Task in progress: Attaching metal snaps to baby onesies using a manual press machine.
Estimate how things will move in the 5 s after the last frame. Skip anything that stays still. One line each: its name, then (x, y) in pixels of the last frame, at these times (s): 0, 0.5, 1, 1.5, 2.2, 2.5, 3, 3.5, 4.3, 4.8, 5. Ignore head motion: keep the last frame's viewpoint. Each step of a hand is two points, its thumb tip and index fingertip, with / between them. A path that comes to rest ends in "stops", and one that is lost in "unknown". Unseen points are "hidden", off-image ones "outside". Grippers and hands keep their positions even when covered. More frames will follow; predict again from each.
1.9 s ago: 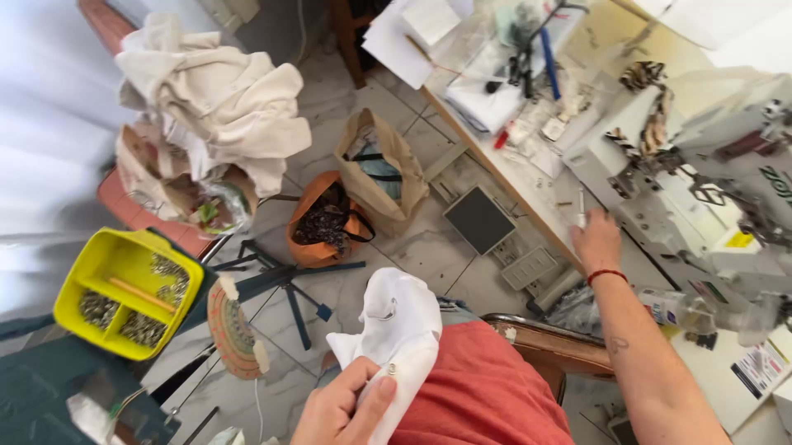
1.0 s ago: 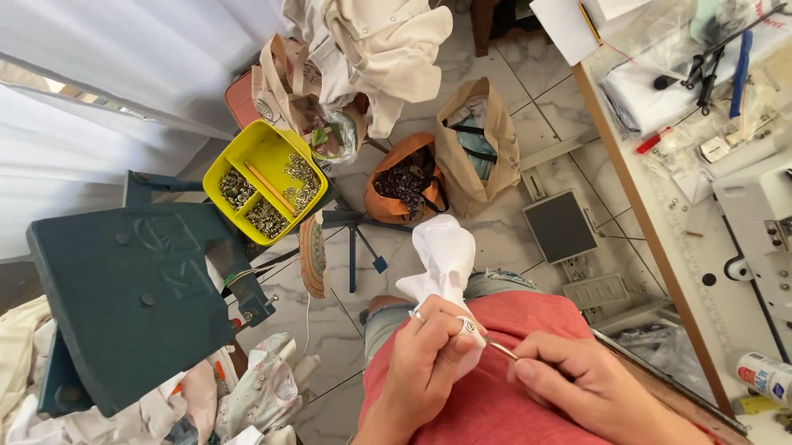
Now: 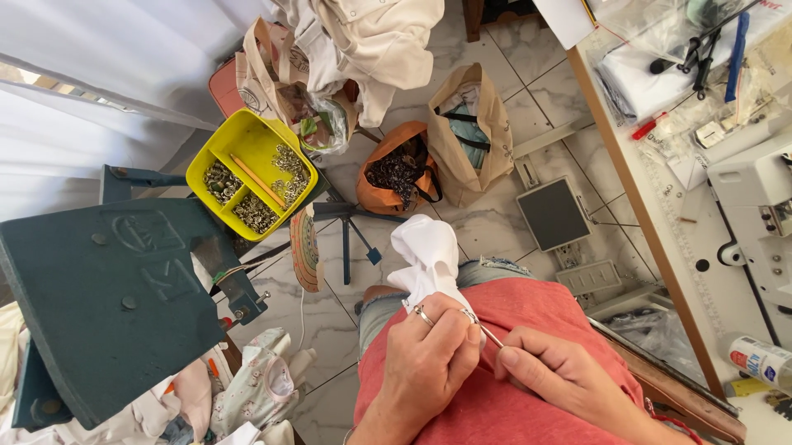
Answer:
white baby onesie: (428, 262) (428, 254) (429, 247) (445, 254) (446, 257) (440, 258) (457, 251) (466, 264) stops
white-handled awl: (504, 347) (493, 340) (504, 352) (533, 305) (514, 327) (513, 329) (553, 286) (531, 303) (538, 322) stops
left hand: (469, 323)/(458, 339) (458, 314)/(447, 338) (459, 310)/(445, 334) (483, 323)/(478, 342) (477, 313)/(472, 332) (480, 311)/(469, 329) (496, 329)/(488, 346) (493, 318)/(488, 327) (497, 331)/(497, 342) (507, 336)/(488, 341) (504, 337)/(489, 339)
right hand: (507, 354)/(502, 379) (496, 348)/(490, 366) (499, 333)/(499, 373) (516, 318)/(504, 305) (522, 337)/(512, 347) (516, 338)/(505, 351) (542, 290)/(530, 291) (501, 332)/(515, 329) (516, 354)/(521, 350) (518, 347)/(506, 343) (519, 340)/(507, 339)

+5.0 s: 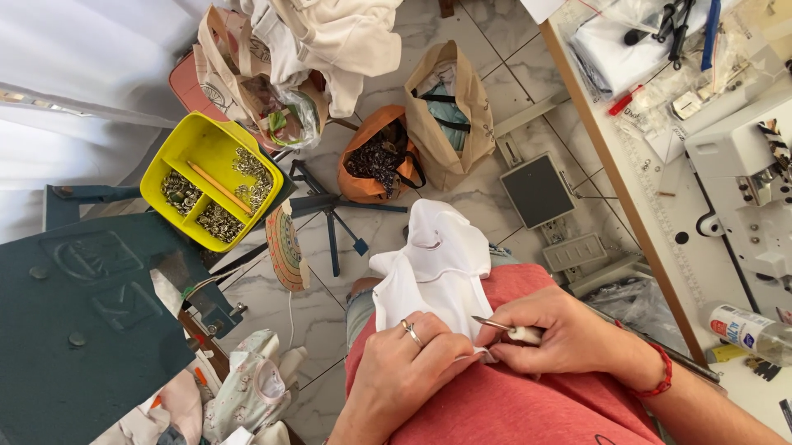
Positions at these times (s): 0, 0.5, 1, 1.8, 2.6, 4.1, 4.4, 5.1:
white baby onesie: (436, 277) (435, 272) (436, 273) (454, 272) (433, 275) (189, 420) (190, 428) (192, 419)
white-handled awl: (512, 330) (517, 317) (517, 332) (639, 215) (693, 221) hidden hidden hidden
left hand: (474, 348)/(459, 351) (475, 344)/(461, 348) (475, 342)/(465, 342) (486, 343)/(478, 336) (427, 323)/(447, 326) (211, 444)/(231, 437) outside/(229, 441) (214, 443)/(235, 438)
right hand: (490, 348)/(478, 348) (501, 344)/(490, 340) (489, 345)/(484, 347) (615, 210)/(617, 215) (681, 228)/(690, 216) (199, 240)/(204, 242) (208, 274)/(210, 279) (191, 352)/(187, 328)

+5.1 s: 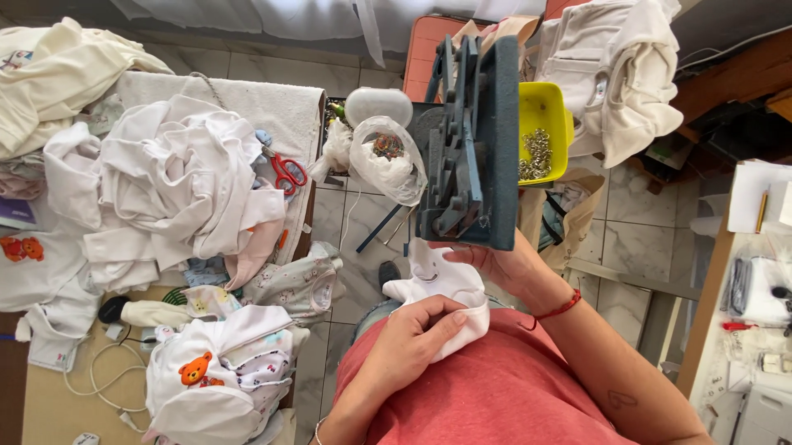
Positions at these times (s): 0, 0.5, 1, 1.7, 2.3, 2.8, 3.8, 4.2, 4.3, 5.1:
white baby onesie: (443, 284) (450, 287) (446, 288) (439, 290) (448, 299) (443, 294) (420, 303) (429, 301) stops
left hand: (463, 317)/(469, 326) (469, 320)/(473, 330) (469, 316)/(474, 327) (464, 317)/(473, 322) (438, 328)/(444, 323) (432, 307)/(438, 309) (478, 341)/(479, 347) stops
right hand: (460, 235)/(448, 214) (514, 154)/(513, 151) (505, 165)/(504, 160) (438, 229)/(442, 239) (486, 334)/(487, 323) (471, 316)/(474, 314) (487, 165)/(498, 178) (501, 157)/(509, 168) (502, 160)/(513, 170) (429, 224)/(424, 211)

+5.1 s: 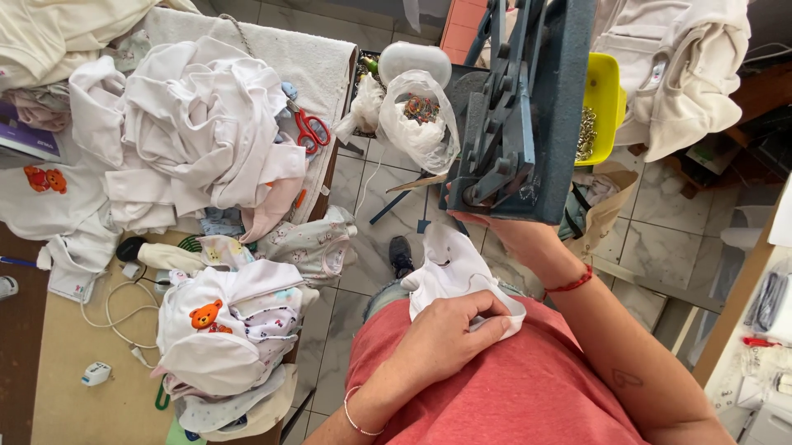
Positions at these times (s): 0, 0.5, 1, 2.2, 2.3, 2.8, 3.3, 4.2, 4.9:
white baby onesie: (454, 276) (465, 271) (461, 272) (435, 240) (442, 245) (456, 239) (450, 214) (409, 184) (427, 233)
left hand: (506, 322)/(505, 327) (507, 320)/(506, 330) (506, 319)/(507, 329) (445, 248)/(451, 249) (446, 248)/(452, 249) (449, 223)/(453, 225) (444, 198)/(445, 200) (435, 195)/(438, 199) (424, 229)/(429, 229)
right hand: (461, 194)/(457, 180) (511, 179)/(511, 170) (561, 114)/(566, 119) (482, 195)/(478, 191) (479, 204)/(474, 200) (472, 220)/(464, 219) (465, 194)/(462, 184) (485, 198)/(478, 183) (465, 246)/(465, 234)

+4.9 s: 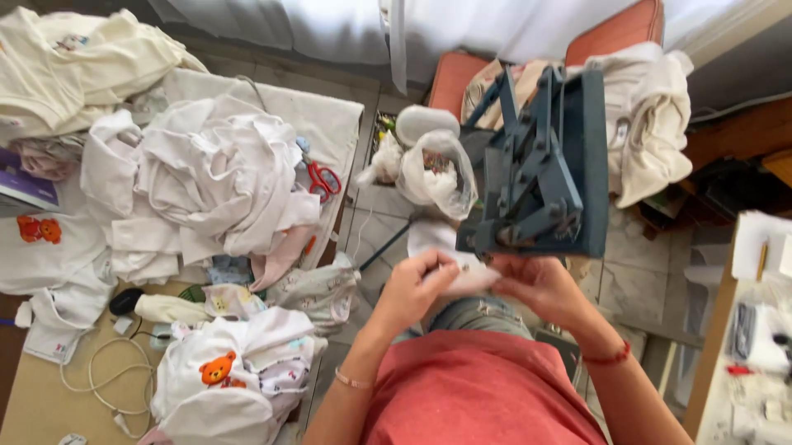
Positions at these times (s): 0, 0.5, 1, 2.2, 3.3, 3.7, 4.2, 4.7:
white baby onesie: (455, 266) (497, 275) (461, 251) (468, 261) (458, 268) (474, 269) (475, 260) (472, 243)
left hand: (457, 261)/(459, 262) (505, 275)/(498, 277) (505, 280)/(506, 288) (503, 280)/(504, 290) (498, 286)/(500, 280) (495, 283)/(497, 276) (480, 238)/(480, 239) (468, 229)/(466, 233)
right hand: (490, 278)/(489, 267) (520, 256)/(526, 247) (528, 192)/(531, 196) (561, 165)/(561, 166) (495, 237)/(494, 233) (503, 286)/(497, 285) (504, 243)/(489, 234) (504, 240)/(492, 230)

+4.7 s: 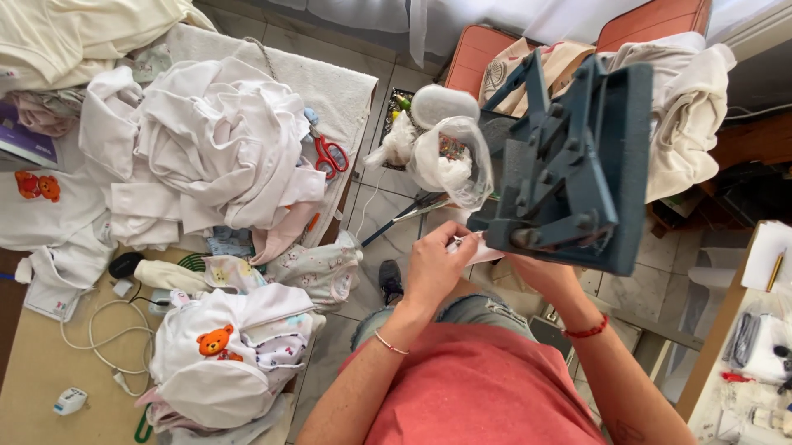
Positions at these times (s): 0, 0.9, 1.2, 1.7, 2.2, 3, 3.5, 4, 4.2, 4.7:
white baby onesie: (478, 247) (483, 261) (453, 254) (446, 328) (471, 334) (158, 372) stops
white onesie with orange bear: (225, 133) (225, 133) (225, 133) (225, 133) (225, 133) (225, 133) (200, 138) (262, 267) (276, 268) (323, 338)
left hand: (476, 238)/(473, 241) (463, 238)/(463, 239) (458, 280)/(458, 266) (436, 362)/(426, 318) (415, 401)/(416, 391) (126, 302)/(89, 287) (170, 182)/(162, 179) (254, 343)/(231, 316) (236, 347)/(230, 326) (208, 385)/(223, 362)
right hand: (510, 246)/(500, 234) (519, 249)/(497, 235) (489, 266)/(489, 252) (475, 350)/(471, 340) (522, 316)/(525, 309) (319, 333)/(310, 328) (348, 326)/(340, 318) (274, 336)/(272, 297) (298, 321)/(292, 315) (275, 342)/(276, 335)

